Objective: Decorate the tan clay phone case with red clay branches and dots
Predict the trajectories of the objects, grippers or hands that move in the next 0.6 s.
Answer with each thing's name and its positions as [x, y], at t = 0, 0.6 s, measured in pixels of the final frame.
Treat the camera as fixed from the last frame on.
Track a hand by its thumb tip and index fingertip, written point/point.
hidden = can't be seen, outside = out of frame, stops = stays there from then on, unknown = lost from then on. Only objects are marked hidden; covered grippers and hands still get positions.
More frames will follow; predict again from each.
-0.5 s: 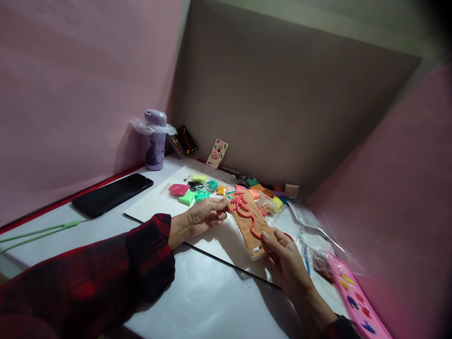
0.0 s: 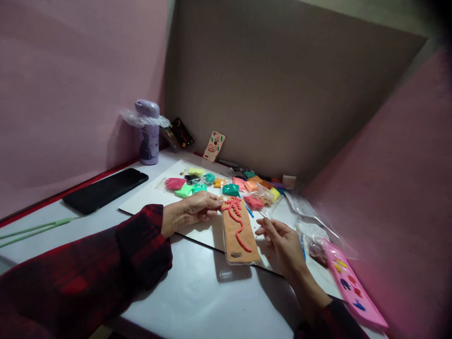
left hand: [230, 205]/[224, 206] [218, 207]/[223, 211]
right hand: [263, 218]/[258, 226] [255, 226]/[253, 234]

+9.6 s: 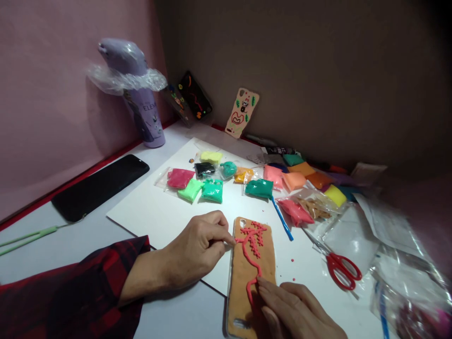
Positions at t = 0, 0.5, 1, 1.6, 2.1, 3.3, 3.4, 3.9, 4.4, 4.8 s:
blue plastic sculpting tool: [282, 218] [282, 218] [282, 218] [286, 214] [288, 238] [254, 281] [255, 283] [249, 277] [248, 275] [247, 273]
left hand: [220, 241]/[239, 252] [222, 241]/[240, 254] [225, 237]/[230, 243] [235, 236]/[229, 243] [237, 234]/[235, 233] [226, 237]/[230, 245] [227, 237]/[232, 246] [228, 241]/[234, 248] [226, 240]/[233, 250] [226, 241]/[234, 252]

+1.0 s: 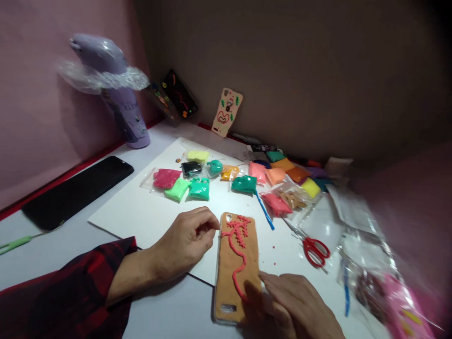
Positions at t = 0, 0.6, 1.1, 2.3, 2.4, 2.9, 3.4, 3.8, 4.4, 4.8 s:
blue plastic sculpting tool: [265, 211] [267, 207] [268, 228] [236, 267] [238, 269] [232, 264] stops
left hand: [212, 232]/[217, 237] [221, 230]/[216, 237] [222, 228]/[221, 227] [213, 232]/[217, 239] [214, 233]/[219, 240] [215, 236]/[221, 242] [214, 235]/[220, 244] [213, 236]/[221, 246] [209, 238]/[219, 249] [209, 237]/[221, 248]
right hand: [280, 302]/[265, 286] [285, 230]/[277, 231] [294, 254]/[281, 252] [236, 267]/[232, 266] [236, 266]/[232, 269] [233, 262]/[231, 273] [233, 266]/[230, 268] [232, 268]/[233, 268] [237, 266]/[233, 268] [237, 266]/[233, 267]

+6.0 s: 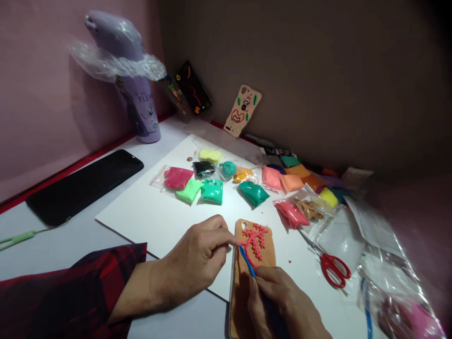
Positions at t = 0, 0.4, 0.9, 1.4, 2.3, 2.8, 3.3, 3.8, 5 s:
left hand: [224, 244]/[243, 253] [223, 243]/[241, 251] [223, 242]/[239, 254] [222, 245]/[239, 255] [222, 244]/[240, 255] [221, 246]/[239, 257] [222, 245]/[240, 256] [226, 250]/[239, 265] [223, 248]/[233, 264]

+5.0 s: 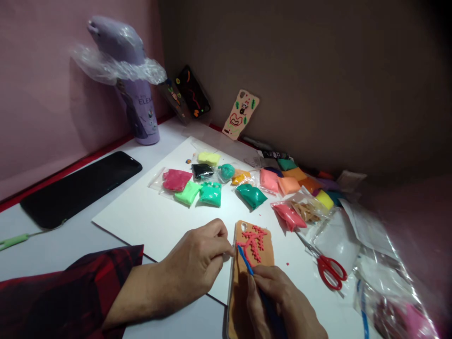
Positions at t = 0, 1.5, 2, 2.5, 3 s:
blue plastic sculpting tool: [257, 282] [258, 281] [258, 281] [307, 282] [310, 263]
left hand: [221, 250]/[231, 266] [219, 250]/[232, 264] [217, 250]/[231, 264] [230, 237]/[222, 246] [217, 228]/[219, 226]
right hand: [252, 280]/[253, 286] [252, 282]/[254, 288] [252, 282]/[254, 287] [299, 279]/[297, 270] [306, 264]/[305, 243]

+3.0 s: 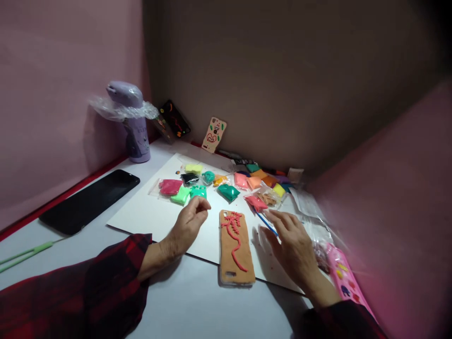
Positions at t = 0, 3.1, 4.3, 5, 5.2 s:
right hand: [266, 227]/[264, 214] [306, 261]/[299, 267] [296, 263]/[290, 270] [268, 278]/[262, 274] [261, 279]/[258, 263]

